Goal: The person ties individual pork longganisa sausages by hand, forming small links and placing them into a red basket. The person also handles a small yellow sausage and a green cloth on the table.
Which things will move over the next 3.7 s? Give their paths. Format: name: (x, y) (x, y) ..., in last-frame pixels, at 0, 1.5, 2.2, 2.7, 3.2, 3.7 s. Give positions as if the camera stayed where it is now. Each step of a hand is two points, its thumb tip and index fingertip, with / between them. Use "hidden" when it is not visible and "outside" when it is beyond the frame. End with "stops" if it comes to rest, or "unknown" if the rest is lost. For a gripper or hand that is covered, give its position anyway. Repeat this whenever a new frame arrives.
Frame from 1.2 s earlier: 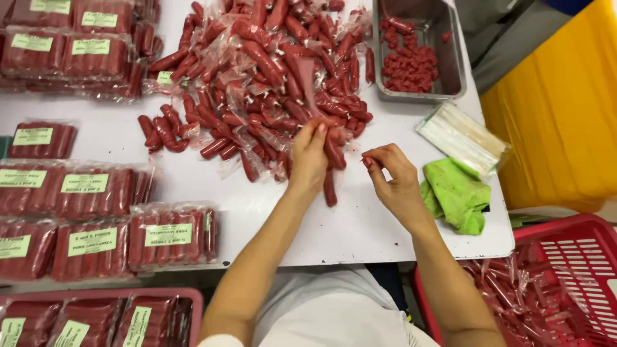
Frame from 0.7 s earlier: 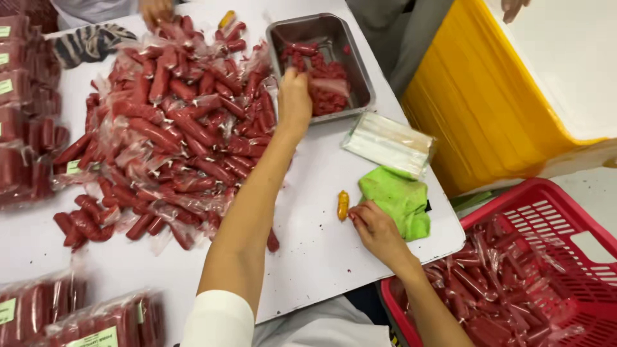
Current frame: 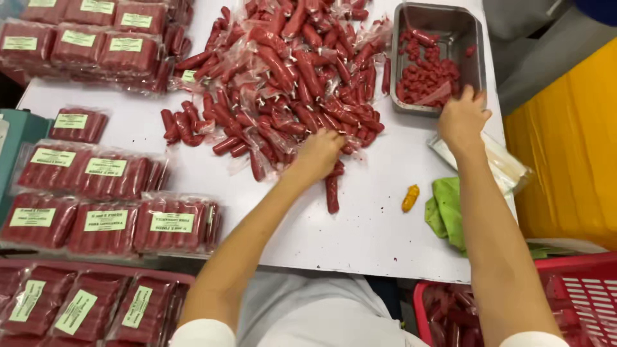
red sausage link: (336, 166) (312, 223) (339, 182) (344, 145) (351, 195) (323, 226)
left hand: (337, 150)/(340, 148) (324, 203)/(333, 209) (350, 154)/(339, 166) (347, 127)/(356, 133) (332, 206)/(332, 200) (326, 214)/(326, 212)
right hand: (449, 114)/(451, 108) (338, 204)/(322, 180) (364, 148)/(373, 147) (415, 78)/(387, 53) (340, 211)/(338, 212) (336, 213)/(330, 215)

